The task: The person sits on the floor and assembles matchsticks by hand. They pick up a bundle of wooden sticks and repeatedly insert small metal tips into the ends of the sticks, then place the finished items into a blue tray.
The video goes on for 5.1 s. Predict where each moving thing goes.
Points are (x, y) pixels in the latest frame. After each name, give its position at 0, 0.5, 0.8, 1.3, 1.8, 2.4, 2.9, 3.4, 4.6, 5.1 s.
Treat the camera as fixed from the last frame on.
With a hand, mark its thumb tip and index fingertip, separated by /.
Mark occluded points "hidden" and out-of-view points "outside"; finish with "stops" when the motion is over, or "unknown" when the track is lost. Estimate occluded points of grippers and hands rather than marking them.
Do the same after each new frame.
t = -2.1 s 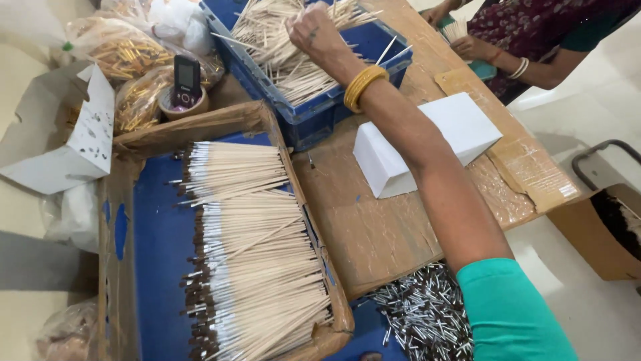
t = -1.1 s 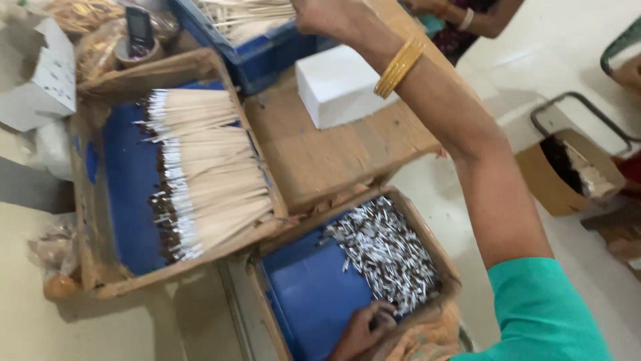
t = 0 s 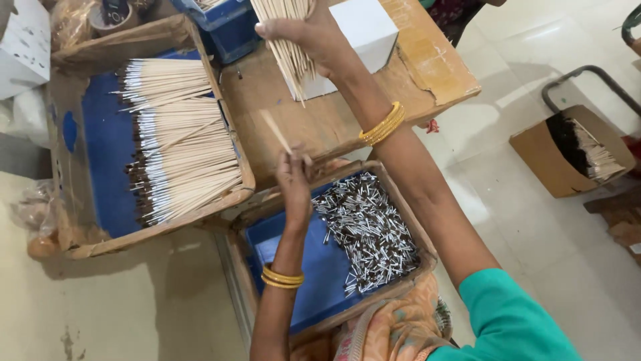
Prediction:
bundle of wooden sticks: (288, 35) (267, 85) (285, 77) (286, 105) (296, 141) (290, 239) (355, 296) (343, 300) (306, 269) (312, 272)
small bunch of wooden sticks: hidden hidden hidden hidden hidden hidden hidden hidden (339, 276) (348, 242)
left hand: (295, 148)/(304, 144) (287, 126)/(269, 108) (296, 127)/(271, 86) (314, 115)/(268, 97) (314, 178)/(289, 144) (303, 230)/(296, 226) (369, 295)/(363, 279) (354, 301)/(356, 282) (323, 273)/(316, 260) (326, 274)/(320, 261)
right hand: (264, 30)/(267, 7) (271, 117)/(268, 88) (278, 112)/(278, 81) (275, 115)/(281, 74) (308, 179)/(297, 155) (329, 229)/(317, 240) (333, 253)/(325, 248) (325, 264)/(320, 266) (340, 273)/(335, 271) (339, 252)/(340, 253)

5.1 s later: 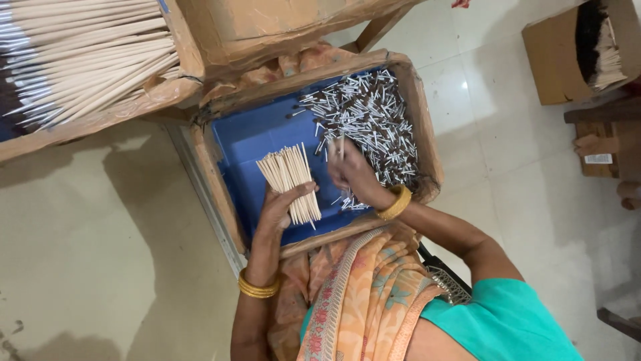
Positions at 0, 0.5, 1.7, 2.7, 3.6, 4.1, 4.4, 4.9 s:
bundle of wooden sticks: (292, 183) (289, 181) (290, 183) (292, 184) (290, 184) (293, 188) (298, 195) (293, 189)
small bunch of wooden sticks: (340, 153) (340, 184) (339, 161) (334, 166) (331, 206) (331, 168) (341, 170) (347, 207)
right hand: (329, 165)/(330, 166) (327, 176)/(330, 170) (332, 149)/(329, 155) (311, 178)/(311, 164) (334, 204)/(309, 193) (318, 181)/(317, 170) (329, 162)/(327, 176) (336, 205)/(315, 200)

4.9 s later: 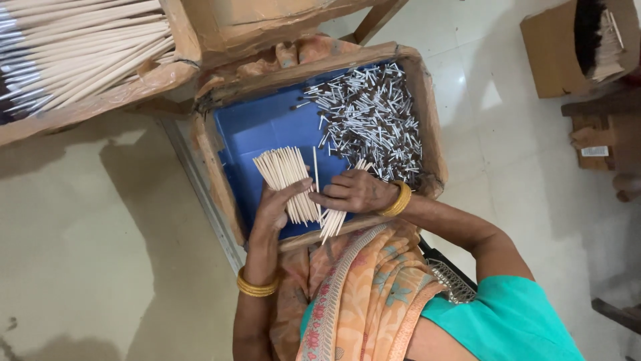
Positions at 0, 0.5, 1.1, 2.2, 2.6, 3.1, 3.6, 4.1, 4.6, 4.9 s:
small bunch of wooden sticks: (344, 201) (338, 162) (337, 168) (335, 192) (336, 196) (328, 164) (339, 162) (340, 197) (332, 164) (342, 157)
right hand: (332, 199)/(311, 194) (324, 172)/(330, 162) (325, 180)/(324, 167) (330, 195)/(317, 187) (330, 199)/(307, 192) (314, 176)/(311, 169) (323, 163)/(325, 170) (337, 210)/(308, 197) (316, 176)/(313, 168) (331, 155)/(328, 161)

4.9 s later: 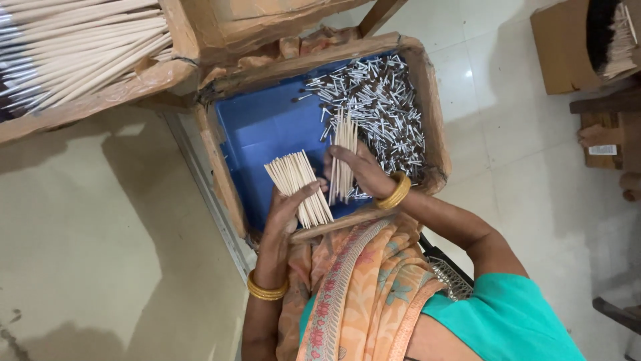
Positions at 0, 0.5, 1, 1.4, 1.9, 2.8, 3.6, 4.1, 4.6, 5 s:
small bunch of wooden sticks: (344, 156) (341, 196) (349, 150) (342, 163) (344, 163) (335, 164) (341, 206) (341, 202) stops
right hand: (333, 155)/(330, 161) (336, 198)/(315, 190) (336, 154)/(333, 157) (325, 178)/(325, 169) (335, 180)/(327, 168) (315, 177)/(319, 162) (339, 223)/(317, 201) (334, 203)/(318, 198) stops

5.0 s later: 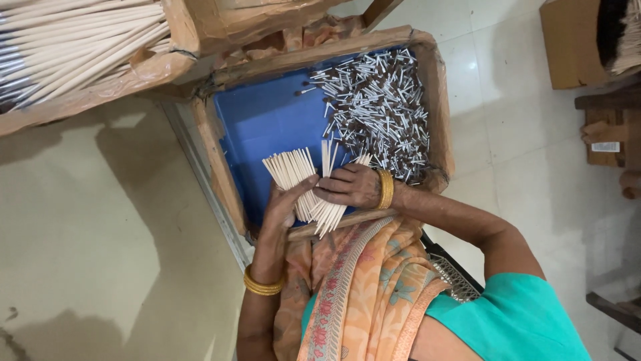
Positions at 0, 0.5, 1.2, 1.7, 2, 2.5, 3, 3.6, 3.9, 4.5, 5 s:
bundle of wooden sticks: (294, 183) (303, 181) (307, 182) (305, 178) (301, 179) (310, 180) (309, 182) (306, 180) (304, 179) (303, 183) (304, 185)
small bunch of wooden sticks: (340, 196) (360, 158) (350, 158) (346, 202) (349, 194) (353, 155) (361, 168) (353, 177) (348, 197) (342, 169) (340, 170)
left hand: (312, 179)/(310, 170) (323, 178)/(316, 166) (324, 180)/(322, 171) (324, 183)/(321, 173) (322, 176)/(318, 167) (328, 178)/(326, 163) (325, 176)/(325, 170) (324, 178)/(320, 167) (321, 183)/(320, 167) (326, 180)/(316, 165) (327, 182)/(320, 168)
right hand: (336, 195)/(316, 189) (341, 165)/(339, 156) (335, 160)/(334, 158) (342, 209)/(325, 194) (346, 205)/(330, 190) (336, 164)/(334, 158) (354, 177)/(349, 163) (342, 182)/(342, 168) (346, 209)/(329, 193) (327, 180)/(327, 164) (330, 173)/(327, 170)

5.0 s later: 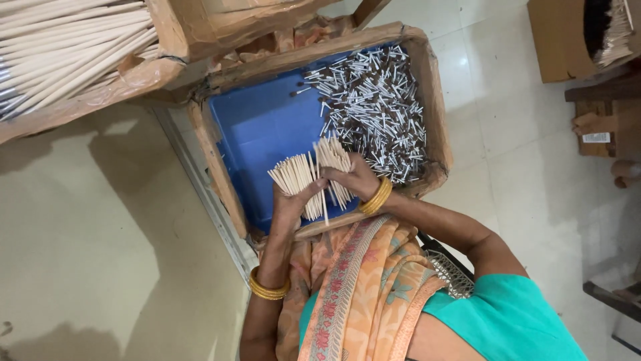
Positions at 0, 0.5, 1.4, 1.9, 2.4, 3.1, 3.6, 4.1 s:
small bunch of wooden sticks: (335, 169) (338, 195) (342, 170) (341, 188) (342, 188) (334, 165) (352, 170) (342, 199)
left hand: (322, 182)/(314, 168) (309, 178)/(306, 171) (309, 189)/(314, 167) (311, 189)/(316, 167) (316, 195)/(317, 172) (323, 189)/(316, 160) (315, 191)/(321, 173) (307, 187)/(315, 172)
right hand: (325, 172)/(322, 169) (324, 203)/(319, 187) (341, 189)/(328, 168) (338, 189)/(319, 180) (343, 194)/(322, 186) (319, 178)/(317, 162) (345, 189)/(340, 175) (333, 199)/(323, 195)

